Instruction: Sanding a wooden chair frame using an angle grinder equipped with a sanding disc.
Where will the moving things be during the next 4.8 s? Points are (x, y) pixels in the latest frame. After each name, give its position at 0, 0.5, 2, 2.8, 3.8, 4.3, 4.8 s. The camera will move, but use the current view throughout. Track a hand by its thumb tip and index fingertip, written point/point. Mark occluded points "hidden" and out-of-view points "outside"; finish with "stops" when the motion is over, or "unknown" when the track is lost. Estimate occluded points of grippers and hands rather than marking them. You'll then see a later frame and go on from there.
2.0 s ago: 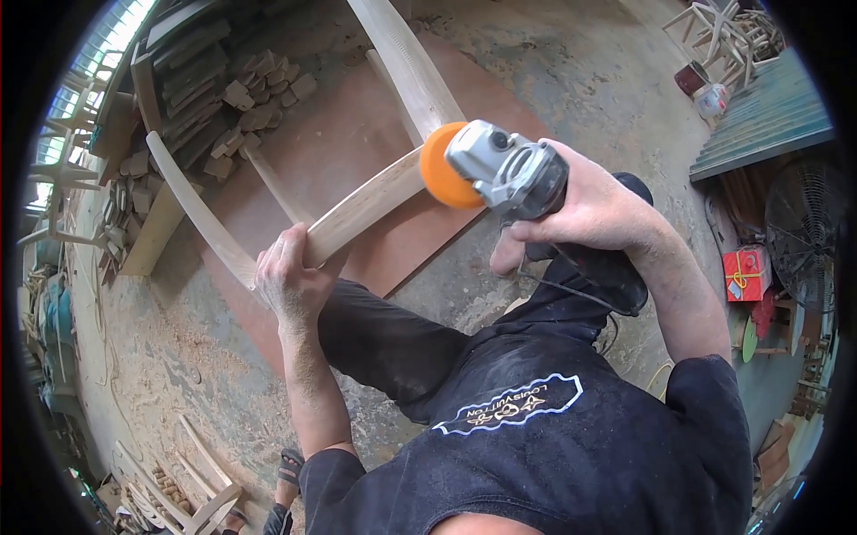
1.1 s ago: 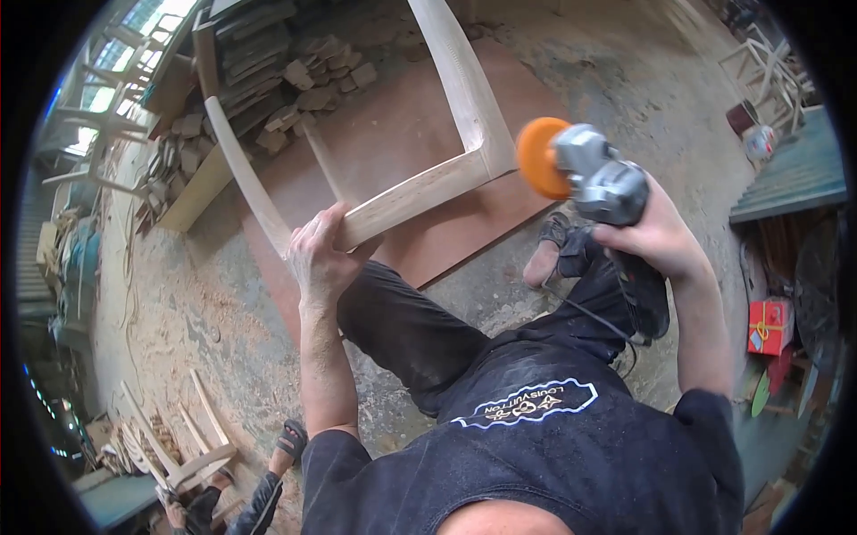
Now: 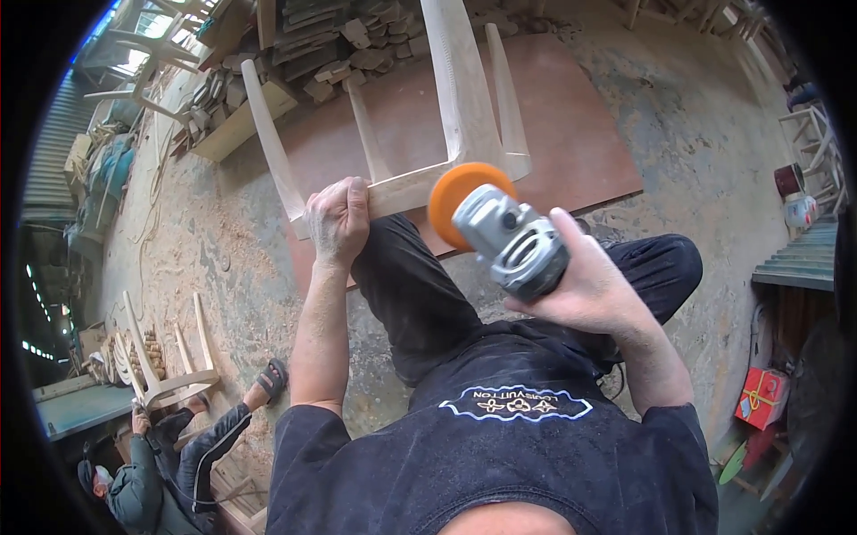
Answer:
angle grinder with orange sanding disc: (520, 257) (588, 234) (470, 259) (481, 203) (500, 166) (617, 127) (613, 126)
light wooden chair frame: (408, 174) (420, 177) (420, 149) (388, 132) (381, 122) (508, 120) (462, 75)
left hand: (357, 180)/(366, 193) (356, 186)/(366, 198) (345, 167)/(353, 185) (351, 117)/(359, 137) (315, 145)/(314, 136) (436, 69)/(431, 70) (342, 86)/(337, 104)
right hand: (506, 312)/(526, 235) (560, 265)/(580, 223) (467, 308)/(491, 242) (463, 236)/(485, 194) (497, 185)/(508, 145) (597, 126)/(621, 95) (611, 94)/(620, 93)

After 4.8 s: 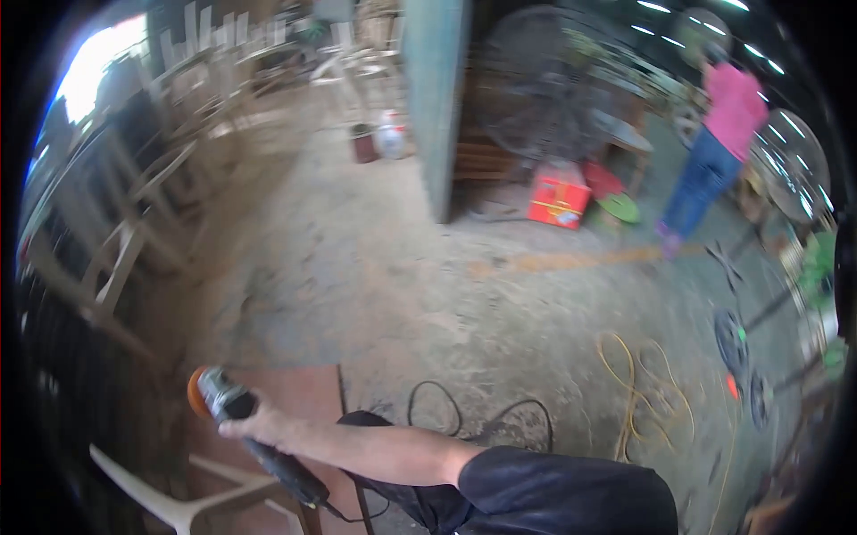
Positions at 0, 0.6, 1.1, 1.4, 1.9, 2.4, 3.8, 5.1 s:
angle grinder with orange sanding disc: (254, 431) (248, 416) (256, 410) (263, 411) (259, 460) outside (217, 460) outside
light wooden chair frame: (208, 506) (219, 518) (214, 531) (211, 520) outside outside outside outside
left hand: outside (152, 463)/(154, 472) (140, 497)/(137, 500) outside outside outside outside outside
right hand: (224, 429)/(227, 406) (221, 412)/(226, 394) (220, 383)/(226, 376) (229, 391)/(235, 380) (261, 477)/(244, 456) outside (217, 477)/(205, 453) outside

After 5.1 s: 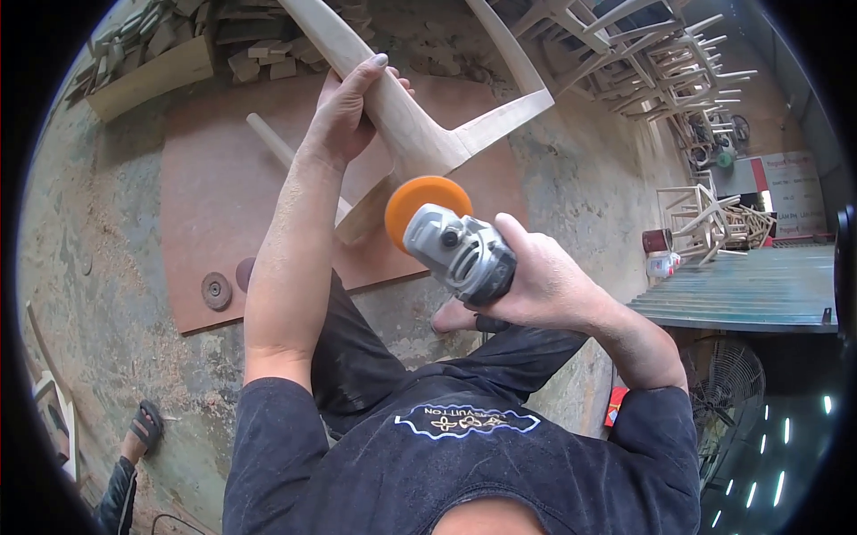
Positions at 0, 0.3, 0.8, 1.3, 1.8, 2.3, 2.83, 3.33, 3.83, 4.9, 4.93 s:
angle grinder with orange sanding disc: (469, 261) (517, 217) (517, 213) (566, 176) (535, 174) (512, 182) (496, 219) (503, 224) (529, 174) (497, 243) (478, 256)
left hand: (383, 56)/(379, 62) (383, 58)/(379, 62) (380, 59)/(378, 64) (367, 61)/(369, 66) (364, 59)/(374, 71) (361, 68)/(358, 71) unknown
right hand: (474, 316)/(491, 247) (502, 261)/(516, 201) (512, 259)/(516, 193) (543, 200)/(541, 168) (524, 213)/(517, 170) (509, 230)/(493, 163) (501, 276)/(491, 202) (505, 273)/(504, 203) (518, 217)/(501, 162) (498, 291)/(515, 223) (484, 308)/(501, 238)

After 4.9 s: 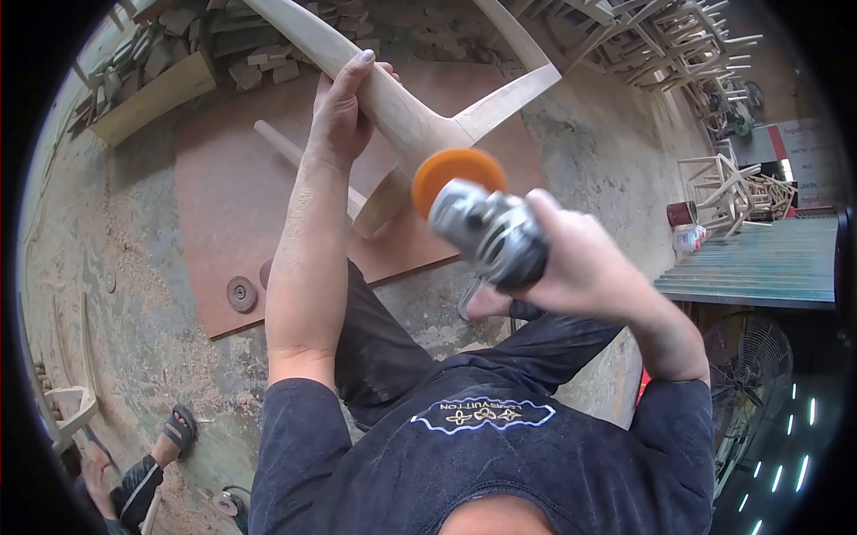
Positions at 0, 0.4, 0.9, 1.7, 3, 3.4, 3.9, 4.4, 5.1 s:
angle grinder with orange sanding disc: (495, 241) (481, 253) (588, 174) (549, 273) (436, 299) (494, 253) (560, 236) (457, 258) (593, 246)
light wooden chair frame: (418, 140) (432, 134) (430, 141) (411, 158) (436, 182) (425, 173) (415, 179) (410, 164) (390, 138)
left hand: (366, 52)/(380, 61) (389, 49)/(382, 51) (381, 51)/(374, 53) (337, 76)/(301, 58) (342, 105)/(295, 68) (308, 105)/(284, 95) (303, 99)/(269, 70) (295, 102)/(268, 82) (285, 94)/(226, 70)
right hand: (504, 294)/(517, 221) (497, 291)/(507, 242) (571, 196)/(573, 161) (551, 291)/(527, 258) (434, 340)/(451, 287) (480, 294)/(502, 251) (543, 241)/(553, 220) (455, 299)/(473, 253) (608, 230)/(598, 217)

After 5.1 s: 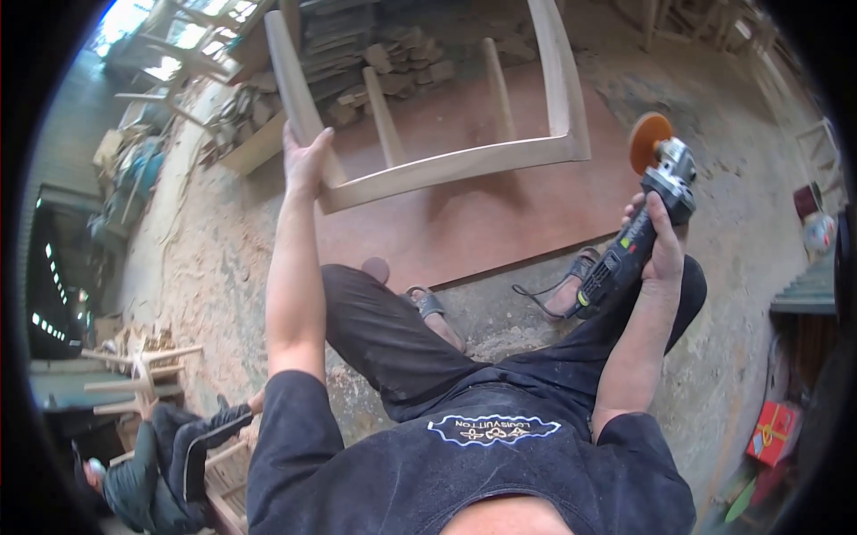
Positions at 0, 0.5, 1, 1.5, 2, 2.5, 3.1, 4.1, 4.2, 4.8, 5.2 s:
angle grinder with orange sanding disc: (643, 221) (627, 228) (626, 235) (627, 231) (569, 233) (478, 246) (509, 218) (493, 209) (523, 200) (452, 225) (513, 200)
light wooden chair frame: (435, 147) (437, 122) (444, 113) (455, 125) (451, 155) (457, 153) (460, 153) (457, 142) (456, 143) (458, 146) (452, 149)
left hand: (330, 132)/(293, 123) (333, 114)/(303, 105) (341, 102)/(313, 92) (354, 106)/(310, 100) (352, 132)/(339, 131) (357, 124)/(350, 130) (352, 132)/(322, 127) stops
right hand: (651, 196)/(647, 184) (655, 193)/(640, 190) (642, 201)/(634, 195) (640, 203)/(632, 197) (542, 266)/(569, 220) (463, 283)/(484, 235) (491, 252)/(514, 209) (476, 244)/(493, 193) (501, 231)/(523, 182) (445, 261)/(460, 209) (490, 230)/(505, 181)

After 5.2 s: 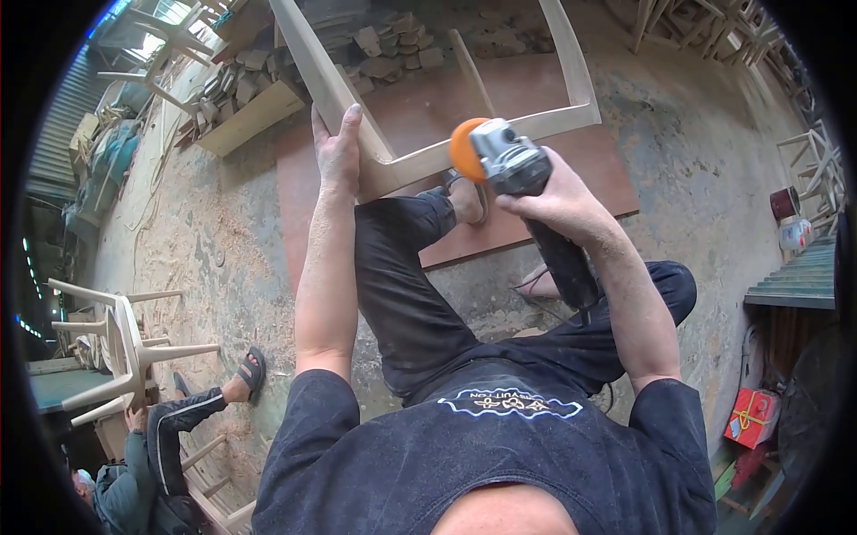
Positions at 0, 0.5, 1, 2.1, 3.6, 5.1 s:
angle grinder with orange sanding disc: (518, 181) (527, 171) (484, 207) (608, 205) (597, 199) (621, 203)
left hand: (357, 105)/(321, 100) (347, 110)/(317, 101) (342, 113)/(313, 105) (419, 191)/(397, 169) (421, 182)/(409, 158) (421, 182)/(411, 161)
right hand: (497, 207)/(508, 163) (503, 197)/(486, 166) (481, 242)/(494, 194) (585, 217)/(604, 194) (580, 211)/(598, 187) (605, 201)/(608, 186)

